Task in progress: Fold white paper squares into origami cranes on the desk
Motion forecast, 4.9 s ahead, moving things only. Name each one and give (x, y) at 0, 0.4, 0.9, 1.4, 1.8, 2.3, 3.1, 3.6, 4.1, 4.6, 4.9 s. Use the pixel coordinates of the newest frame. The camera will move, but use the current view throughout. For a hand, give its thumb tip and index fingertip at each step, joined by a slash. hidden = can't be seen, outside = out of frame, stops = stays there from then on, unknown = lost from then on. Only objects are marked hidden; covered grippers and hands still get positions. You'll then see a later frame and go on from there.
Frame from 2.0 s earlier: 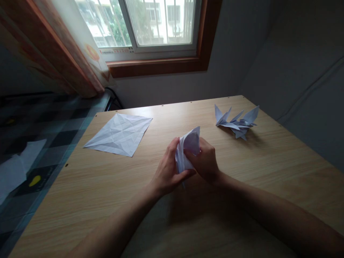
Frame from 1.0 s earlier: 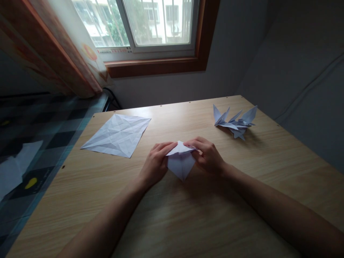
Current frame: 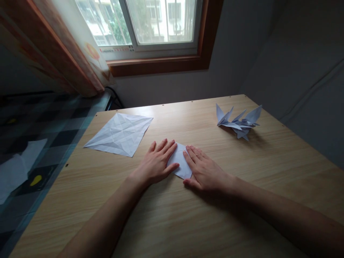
small partly folded white origami paper: (181, 161) (185, 163) (185, 162) (186, 155) (186, 155) (186, 155) (187, 154) (188, 153) (191, 156) stops
left hand: (178, 164)/(178, 145) (179, 170)/(181, 147) (183, 175)/(182, 149) (186, 177)/(183, 164) (180, 171)/(181, 172) (179, 161)/(177, 165) (182, 163)/(187, 159) (188, 177)/(188, 162) (183, 167)/(182, 154) (185, 173)/(184, 157) (184, 171)/(185, 158)
right hand: (183, 181)/(184, 153) (190, 185)/(189, 156) (196, 176)/(196, 152) (197, 173)/(189, 168) (197, 171)/(195, 171) (197, 164)/(198, 168) (196, 159)/(199, 160) (204, 160)/(199, 159) (194, 180)/(187, 175) (210, 162)/(196, 158) (205, 161)/(196, 164)

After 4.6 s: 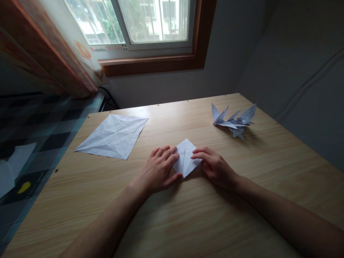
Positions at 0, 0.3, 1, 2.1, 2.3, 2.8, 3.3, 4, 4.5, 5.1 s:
left hand: (181, 174)/(180, 158) (179, 172)/(181, 159) (185, 174)/(181, 160) (184, 175)/(187, 161) (185, 176)/(185, 156) (188, 177)/(182, 149) (188, 181)/(182, 146) (181, 172)/(180, 164) (185, 178)/(185, 161) (177, 165)/(175, 168)
right hand: (206, 163)/(191, 159) (201, 162)/(192, 165) (193, 155)/(189, 151) (189, 167)/(189, 155) (188, 168)/(192, 149) (192, 169)/(188, 150) (198, 177)/(199, 173) (201, 170)/(199, 169) (202, 165)/(199, 168) (205, 156)/(203, 161)

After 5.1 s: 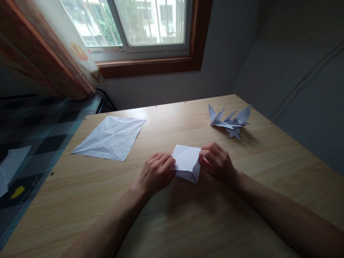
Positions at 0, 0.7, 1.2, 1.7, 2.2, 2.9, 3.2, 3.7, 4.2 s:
left hand: (175, 166)/(173, 169) (177, 169)/(173, 177) (179, 174)/(177, 161) (175, 170)/(179, 167) (173, 171)/(172, 170) (180, 168)/(181, 160) (180, 166)/(179, 149) (171, 162)/(172, 165) (174, 159)/(171, 157)
right hand: (202, 156)/(201, 161) (184, 174)/(181, 175) (182, 183)/(183, 170) (188, 181)/(189, 176) (195, 177)/(193, 176) (197, 179)/(193, 180) (195, 182)/(194, 184) (193, 182)/(193, 184) (193, 184)/(193, 185)

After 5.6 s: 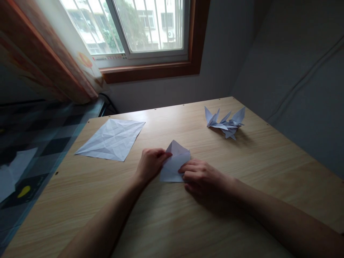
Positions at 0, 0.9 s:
left hand: (170, 154)/(165, 162) (163, 163)/(160, 169)

